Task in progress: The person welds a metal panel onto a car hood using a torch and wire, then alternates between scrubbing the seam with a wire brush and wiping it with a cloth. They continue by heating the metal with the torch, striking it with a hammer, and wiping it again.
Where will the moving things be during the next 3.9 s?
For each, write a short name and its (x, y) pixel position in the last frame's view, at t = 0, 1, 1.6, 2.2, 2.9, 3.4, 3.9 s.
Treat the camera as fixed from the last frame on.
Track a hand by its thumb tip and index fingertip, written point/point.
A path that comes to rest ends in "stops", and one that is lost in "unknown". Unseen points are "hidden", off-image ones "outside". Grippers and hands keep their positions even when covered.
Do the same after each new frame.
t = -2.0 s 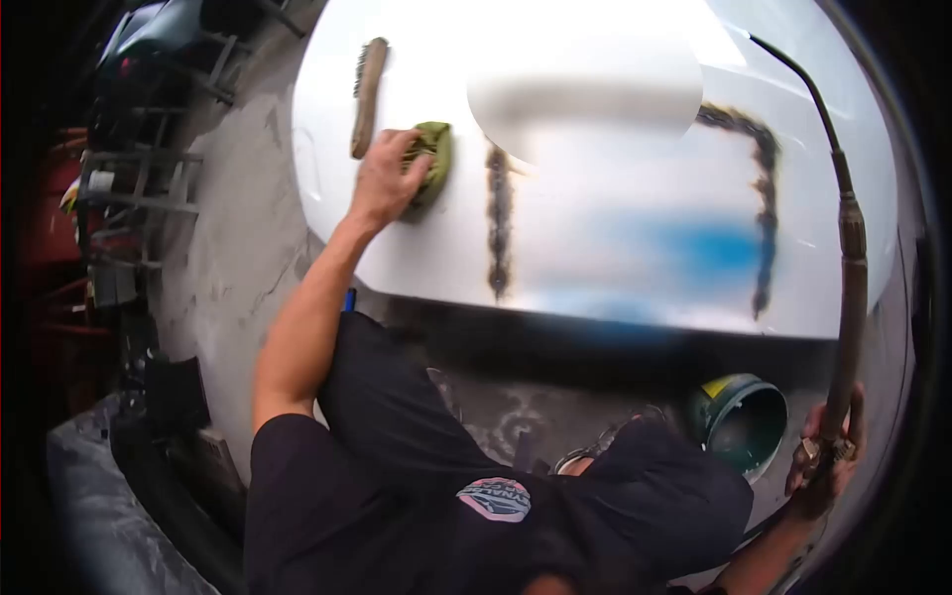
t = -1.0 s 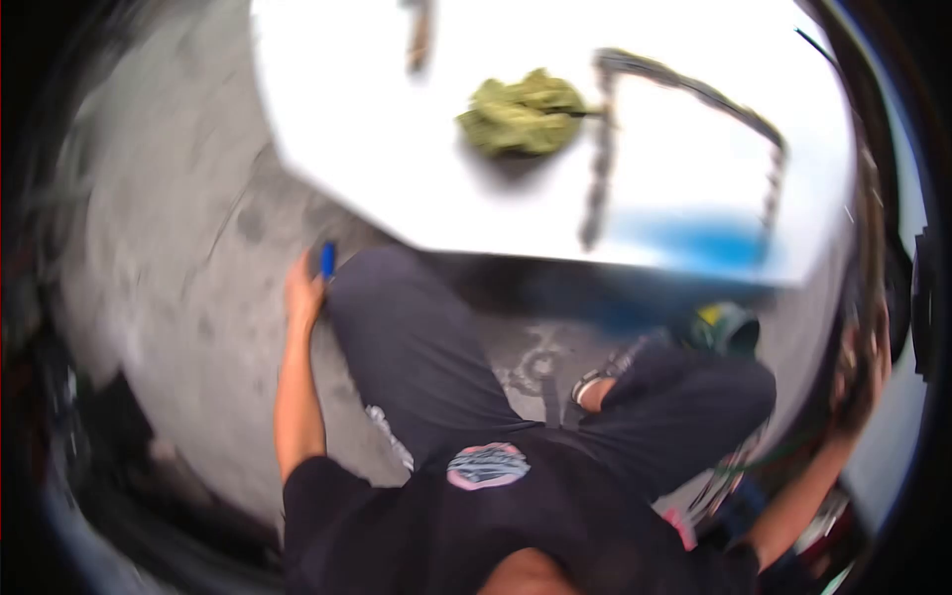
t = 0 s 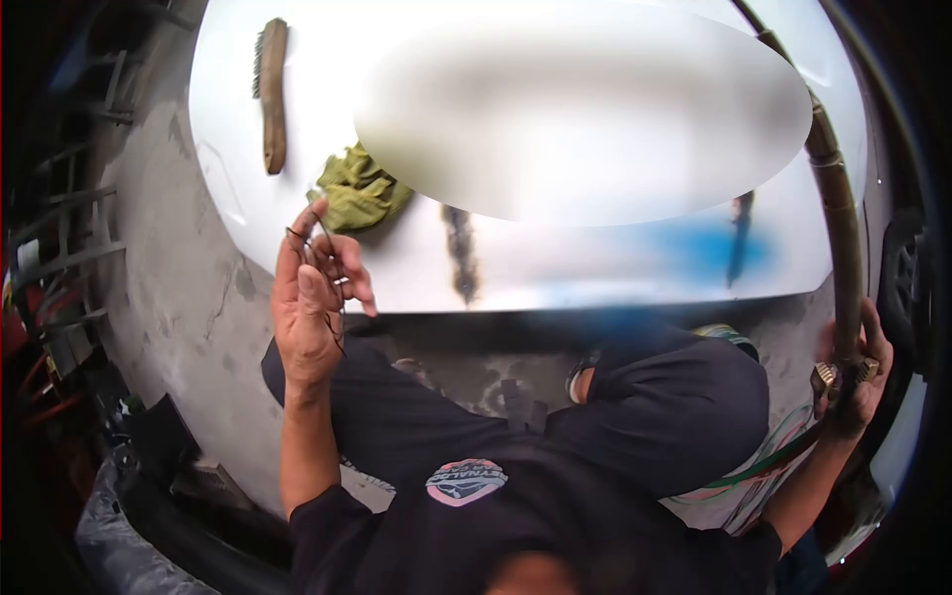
brass gas welding torch: (830, 176) (845, 216) (842, 233) (838, 239) (828, 222) (823, 219) (804, 199)
coiled welding filler wire: (318, 260) (578, 123) (692, 132) (699, 131) (617, 118) (592, 128) (563, 124)
left hand: (301, 268)/(322, 203) (515, 138)/(514, 147) (659, 137)/(649, 166) (666, 134)/(661, 166) (585, 131)/(589, 150) (571, 137)/(575, 159) (541, 135)/(553, 160)
right hand: (863, 396)/(860, 287) (878, 372)/(870, 301) (877, 362)/(867, 303) (874, 364)/(864, 306) (876, 360)/(868, 295) (874, 351)/(864, 286) (867, 332)/(850, 268)

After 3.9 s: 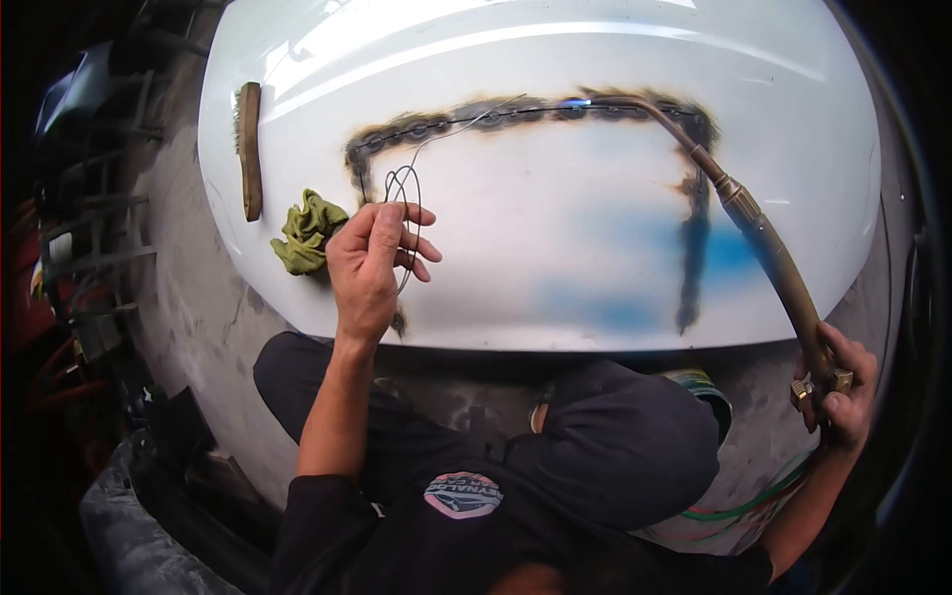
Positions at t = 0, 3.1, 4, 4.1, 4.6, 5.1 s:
brass gas welding torch: (756, 228) (709, 205) stops
coiled welding filler wire: (402, 193) (434, 188) stops
left hand: (387, 205)/(419, 220) (420, 200)/(445, 219) unknown
right hand: (833, 404)/(821, 315) (782, 359)/(780, 283) (781, 359)/(780, 284) (781, 361)/(779, 284) (803, 353)/(780, 284) (802, 352)/(781, 283)

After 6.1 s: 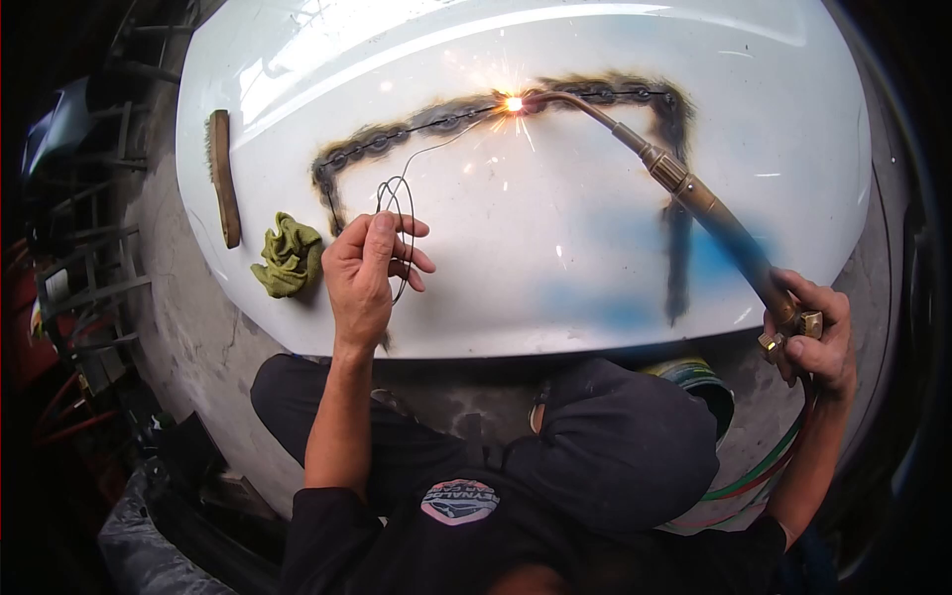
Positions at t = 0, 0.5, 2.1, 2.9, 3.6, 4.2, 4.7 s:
brass gas welding torch: (687, 187) (686, 188) (684, 187) hidden hidden (750, 270) (750, 269)

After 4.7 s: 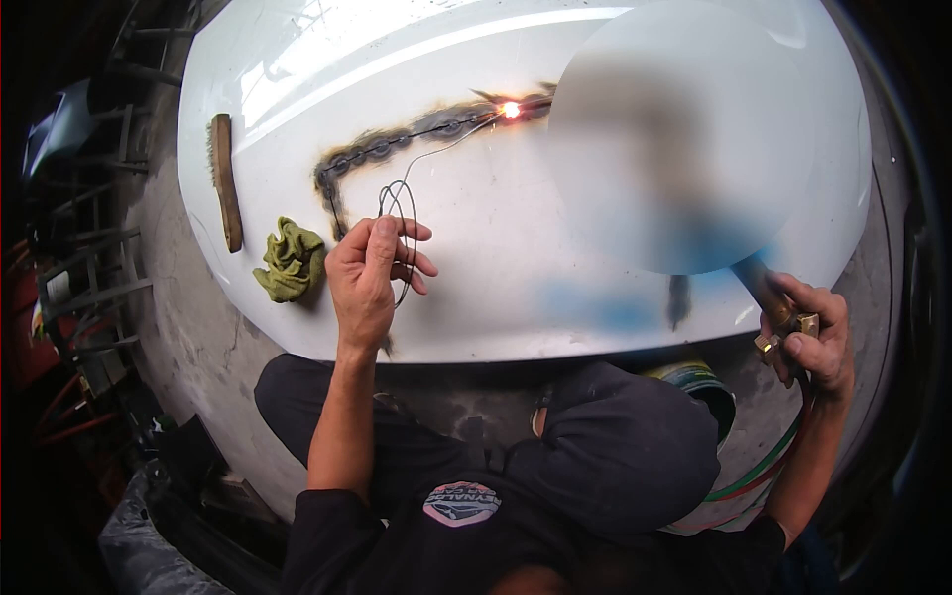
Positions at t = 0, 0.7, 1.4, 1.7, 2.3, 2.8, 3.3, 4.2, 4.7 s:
brass gas welding torch: (748, 273) (747, 272) (746, 271) (746, 270) (814, 220) (822, 321) hidden (889, 373) (852, 360)
coiled welding filler wire: (397, 205) (402, 201) (401, 200) (401, 199) (174, 330) (270, 342) hidden hidden hidden
wooden-handled wire brush: (225, 180) (225, 180) (225, 180) (225, 180) (225, 180) (225, 180) (197, 191) (476, 142) (444, 164)
left hand: (383, 219)/(412, 235) (386, 215)/(417, 231) (387, 214)/(415, 232) (386, 214)/(416, 230) (177, 330)/(187, 321) (247, 333)/(239, 336) (192, 255)/(180, 218) (428, 224)/(428, 170) (413, 242)/(408, 196)

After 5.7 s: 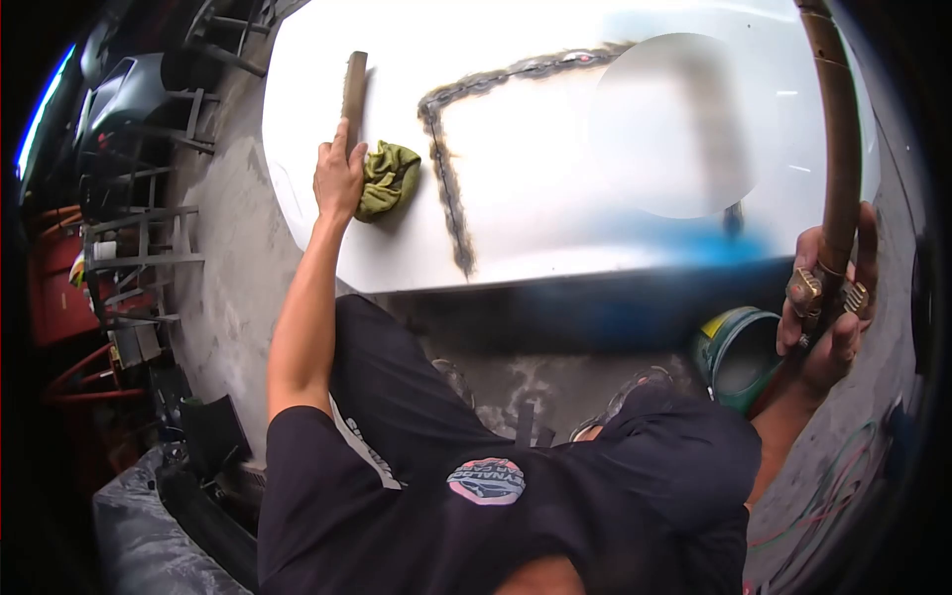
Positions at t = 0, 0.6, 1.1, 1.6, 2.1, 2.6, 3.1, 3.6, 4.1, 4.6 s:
brass gas welding torch: (836, 89) (872, 324) hidden hidden hidden hidden hidden hidden hidden hidden
olive green cloth: (387, 180) (454, 183) hidden hidden hidden (736, 400) (738, 401) (777, 366) (572, 144) (700, 50)
left hand: (362, 146)/(345, 126) (470, 167)/(473, 141) (728, 370)/(724, 366) (713, 380)/(714, 374) (743, 385)/(740, 381) (740, 395)/(738, 386) (742, 395)/(742, 387) (774, 373)/(768, 368) (576, 153)/(574, 107) (716, 68)/(724, 74)
right hand: (846, 326)/(848, 191) (876, 376)/(900, 266) (886, 405)/(905, 308) (884, 418)/(906, 312) (877, 430)/(906, 316) (877, 428)/(904, 312) (877, 431)/(907, 313) (873, 435)/(906, 313) (876, 439)/(905, 312) (885, 409)/(904, 294)

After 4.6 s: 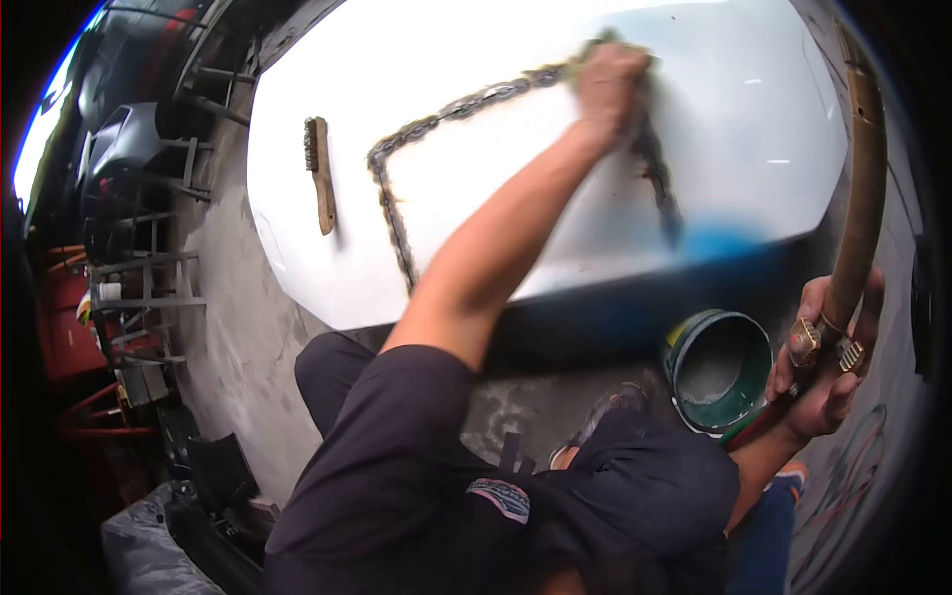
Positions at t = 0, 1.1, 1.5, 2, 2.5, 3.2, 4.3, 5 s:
brass gas welding torch: (866, 119) (862, 170) (868, 183) (884, 201) (870, 227) (625, 83) (863, 204) (864, 238)
olive green cloth: (610, 57) (432, 259) (379, 200) (647, 71) (494, 244) (411, 253) (426, 126) (363, 205)
left hand: (629, 70)/(639, 74) (398, 248)/(425, 209) (369, 191)/(366, 164) (654, 76)/(662, 69) (491, 242)/(489, 201) (410, 241)/(404, 210) (426, 120)/(423, 104) (360, 196)/(356, 174)
right hand: (849, 396)/(865, 253) (840, 405)/(855, 252) (848, 402)/(862, 256) (866, 384)/(868, 263) (858, 380)/(825, 311) (819, 317)/(866, 289) (853, 355)/(850, 244) (857, 361)/(811, 294)

